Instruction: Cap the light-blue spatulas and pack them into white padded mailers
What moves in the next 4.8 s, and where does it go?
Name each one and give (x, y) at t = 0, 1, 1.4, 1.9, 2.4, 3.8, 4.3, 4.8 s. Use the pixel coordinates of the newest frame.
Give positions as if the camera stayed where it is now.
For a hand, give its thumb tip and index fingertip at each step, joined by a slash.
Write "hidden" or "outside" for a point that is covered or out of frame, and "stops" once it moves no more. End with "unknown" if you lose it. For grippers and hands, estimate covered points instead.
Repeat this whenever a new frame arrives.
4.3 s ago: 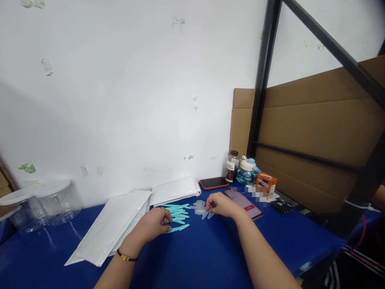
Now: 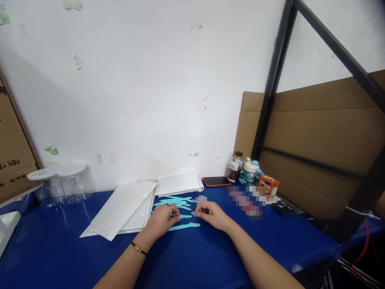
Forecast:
light-blue spatula: hidden hidden (177, 214) (182, 212) (185, 219) (181, 220) stops
clear spatula cap: hidden (202, 204) (200, 202) (193, 208) (191, 217) (195, 218) stops
left hand: (179, 218)/(178, 218) (173, 215)/(173, 216) (174, 214)/(173, 216) (179, 213)/(179, 215) (184, 217)/(183, 218) (176, 210)/(176, 215) (177, 211)/(178, 210) (173, 208)/(173, 209)
right hand: (197, 214)/(195, 215) (205, 207)/(204, 208) (201, 203)/(201, 203) (196, 210)/(195, 206) (195, 214)/(194, 212) (201, 212)/(196, 212) (204, 205)/(200, 205) (200, 204)/(199, 206)

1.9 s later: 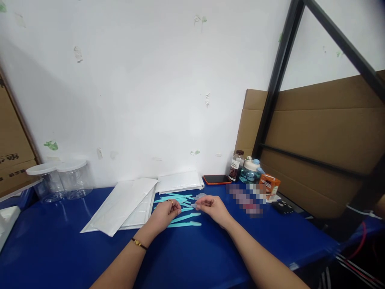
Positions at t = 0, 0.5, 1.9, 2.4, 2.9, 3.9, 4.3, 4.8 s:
light-blue spatula: (183, 210) (187, 216) (183, 217) stops
light-blue spatula: hidden hidden hidden hidden (183, 200) (186, 208) stops
clear spatula cap: (195, 206) (193, 214) (199, 214) stops
clear spatula cap: hidden hidden hidden (207, 197) (200, 195) (199, 205) stops
clear spatula cap: hidden hidden hidden hidden hidden (206, 197) (199, 204) (198, 203)
left hand: (180, 210)/(180, 212) (185, 215)/(184, 215) (177, 207)/(176, 212) (178, 208)/(179, 207) (174, 205)/(174, 206) (169, 201)/(169, 201) (171, 205)/(170, 207) (174, 207)/(173, 208)
right hand: (197, 207)/(197, 204) (196, 212)/(195, 209) (201, 209)/(197, 210) (205, 203)/(201, 202) (201, 201)/(200, 204) (208, 199)/(208, 198) (204, 205)/(201, 207) (199, 208)/(197, 203)

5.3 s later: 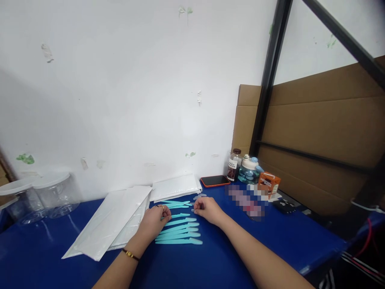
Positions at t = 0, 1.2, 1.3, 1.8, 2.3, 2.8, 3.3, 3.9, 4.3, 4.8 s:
light-blue spatula: (176, 216) (180, 226) stops
light-blue spatula: hidden hidden hidden (174, 214) (179, 216) (180, 223) stops
light-blue spatula: hidden hidden hidden hidden hidden hidden hidden (174, 204) (175, 213) (176, 213)
clear spatula cap: (194, 210) (195, 224) stops
clear spatula cap: hidden hidden (193, 203) (198, 210) (194, 214) (194, 222) stops
clear spatula cap: hidden hidden hidden hidden hidden (202, 198) (197, 209) (192, 217) stops
clear spatula cap: hidden hidden hidden hidden hidden hidden hidden (199, 196) (198, 203) (193, 210)
left hand: (169, 217)/(168, 219) (171, 215)/(171, 212) (165, 209)/(166, 205) (165, 215)/(165, 216) (170, 218)/(171, 219) (166, 212)/(167, 211) (166, 215)/(166, 217) (166, 210)/(168, 204) (166, 210)/(165, 215) (167, 210)/(166, 216)
right hand: (196, 212)/(195, 212) (196, 212)/(193, 212) (199, 205)/(195, 204) (200, 210)/(199, 210) (193, 216)/(192, 217) (207, 199)/(203, 198) (200, 210)/(198, 208) (206, 199)/(200, 195) (201, 203)/(199, 205) (197, 209)/(195, 212)

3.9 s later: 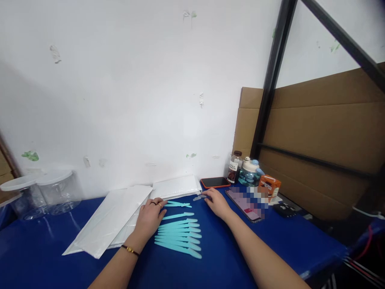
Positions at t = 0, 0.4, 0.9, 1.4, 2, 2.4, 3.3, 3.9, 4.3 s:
light-blue spatula: (173, 205) (174, 213) (176, 214) (177, 215) (181, 216) (181, 216) (181, 216) hidden hidden
light-blue spatula: (178, 204) (178, 204) (178, 204) (178, 204) (178, 204) (177, 209) (180, 213) (182, 215) hidden
clear spatula cap: (199, 197) (198, 205) (192, 211) (191, 212) (192, 214) (192, 214) (192, 214) hidden hidden
clear spatula cap: hidden hidden hidden hidden (198, 201) (200, 202) (192, 211) (191, 213) hidden
left hand: (166, 210)/(168, 205) (166, 210)/(165, 215) (167, 211)/(166, 216) (168, 211)/(166, 217) (171, 210)/(173, 210) (168, 211)/(171, 209) (170, 215)/(170, 216) (174, 214)/(174, 213) (178, 252)/(183, 219)
right hand: (205, 200)/(200, 197) (201, 204)/(199, 206) (196, 210)/(195, 213) (196, 211)/(195, 213) (199, 205)/(194, 204) (202, 203)/(198, 204) (196, 208)/(191, 209) (194, 211)/(189, 212) (204, 195)/(201, 193)

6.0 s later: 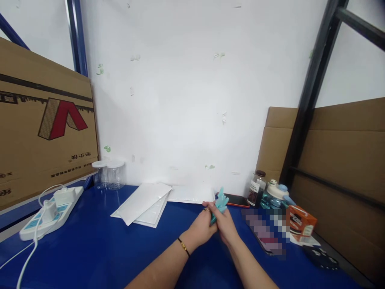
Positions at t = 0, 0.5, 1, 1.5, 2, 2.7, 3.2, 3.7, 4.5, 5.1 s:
bunch of capped light-blue spatulas: (218, 207) (223, 211) (218, 189) (211, 184) (214, 186) hidden hidden hidden hidden hidden
white padded mailer: (143, 202) (152, 208) (168, 219) (167, 250) (179, 248) (170, 241) (171, 245) (182, 214) (190, 188) (188, 188)
white padded mailer: hidden hidden (150, 203) (150, 203) (150, 203) (150, 203) (150, 203) (150, 203) (154, 203) (149, 221)
right hand: (212, 202)/(209, 204) (213, 204)/(212, 204) (217, 170)/(214, 180) (210, 165)/(206, 177) (204, 184)/(196, 182) (191, 180)/(190, 188) (199, 198)/(198, 182) (216, 189)/(215, 192) (210, 180)/(214, 179) (188, 195)/(189, 187)

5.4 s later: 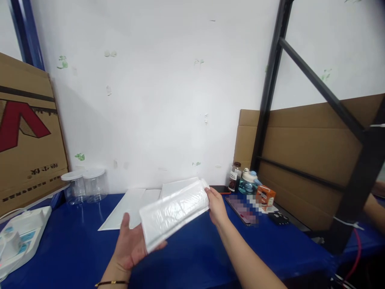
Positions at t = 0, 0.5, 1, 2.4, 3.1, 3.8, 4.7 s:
white padded mailer: (174, 213) (174, 191) (158, 204) (110, 206) (123, 211) stops
bunch of capped light-blue spatulas: hidden (192, 206) (192, 214) (188, 226) (188, 226) (193, 227) (190, 229)
light-blue spatula: hidden hidden hidden (167, 234) (172, 238) (185, 242) (185, 242)
left hand: (134, 212)/(161, 212) (176, 183)/(173, 172) (153, 194)/(153, 189) (119, 203)/(117, 205) (163, 239)/(163, 237) (187, 219)/(180, 223) (176, 209)/(178, 211)
right hand: (205, 189)/(202, 190) (193, 204)/(188, 204) (197, 206)/(195, 209) (202, 221)/(201, 213) (200, 208)/(191, 207) (202, 207)/(198, 207) (205, 209)/(205, 210)

